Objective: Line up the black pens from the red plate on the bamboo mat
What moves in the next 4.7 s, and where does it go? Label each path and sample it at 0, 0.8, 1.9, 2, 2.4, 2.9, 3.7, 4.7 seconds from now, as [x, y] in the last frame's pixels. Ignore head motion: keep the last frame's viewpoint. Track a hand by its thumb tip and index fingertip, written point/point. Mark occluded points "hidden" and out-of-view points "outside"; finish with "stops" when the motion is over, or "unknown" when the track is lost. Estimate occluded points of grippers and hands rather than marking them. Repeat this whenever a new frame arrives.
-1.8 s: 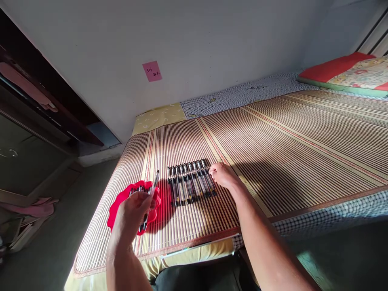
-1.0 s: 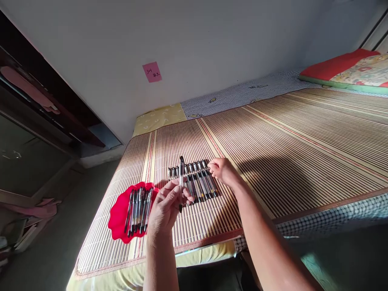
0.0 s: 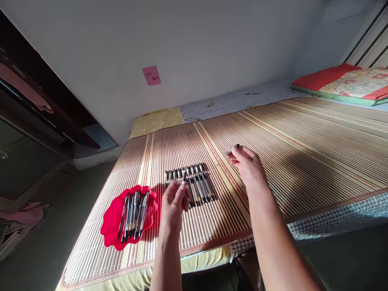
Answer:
black pen with clear barrel: [182, 187] [176, 185] [179, 185] [178, 184] [179, 187] [187, 186] [189, 189] [200, 186]
black pen cap: [233, 150] [209, 165] stops
left hand: [188, 183]/[187, 188] [180, 180]/[179, 185] [184, 181]/[181, 185] [185, 182]/[180, 185] [182, 183]/[182, 184] [191, 183]/[188, 183] [193, 184]/[191, 191] [199, 189]/[203, 199]
right hand: [228, 147]/[227, 153] [212, 171]/[206, 161] [201, 166]/[197, 158] [191, 164]/[190, 164] [179, 169]/[183, 174] [185, 170]/[190, 176] [189, 173]/[189, 178] [217, 151]/[217, 151]

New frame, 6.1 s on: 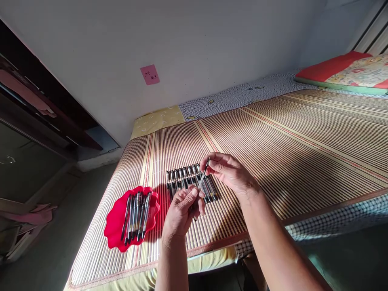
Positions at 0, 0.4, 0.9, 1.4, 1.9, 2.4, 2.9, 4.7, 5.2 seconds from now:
black pen with clear barrel: [201, 182] [202, 183] [208, 191] [224, 185] [218, 185] [220, 187] [219, 187] hidden [218, 188]
left hand: [200, 187]/[203, 197] [198, 182]/[203, 182] [205, 182]/[212, 193] [177, 180]/[181, 178] [181, 181]/[185, 180] [184, 182]/[188, 181] [186, 182]/[190, 181] stops
right hand: [208, 163]/[204, 165] [199, 159]/[201, 162] [190, 175]/[196, 174] [217, 167]/[219, 168] [211, 171]/[213, 173] [219, 180]/[218, 179] [218, 179]/[216, 177] unknown

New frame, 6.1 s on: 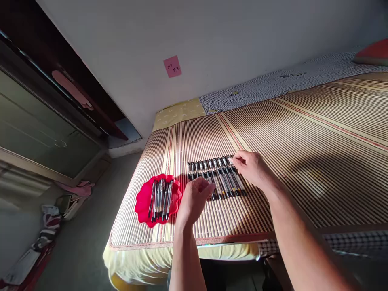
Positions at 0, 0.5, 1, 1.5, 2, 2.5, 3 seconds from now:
black pen with clear barrel: [169, 200] [170, 193] [177, 187] [210, 178] [210, 180] [197, 179] [197, 178]
black pen cap: [171, 186] [171, 186] [177, 170] [214, 164] [272, 138] [242, 147] [238, 156]
left hand: [214, 184]/[210, 192] [171, 192]/[167, 194] [179, 182]/[178, 186] [216, 176]/[208, 177] [216, 175]/[216, 183] [200, 171]/[201, 174] [198, 169]/[201, 174]
right hand: [231, 158]/[236, 165] [234, 156]/[236, 161] [226, 156]/[230, 163] [207, 164]/[214, 169] [272, 130]/[266, 139] [238, 150]/[240, 152] [236, 157]/[237, 156]

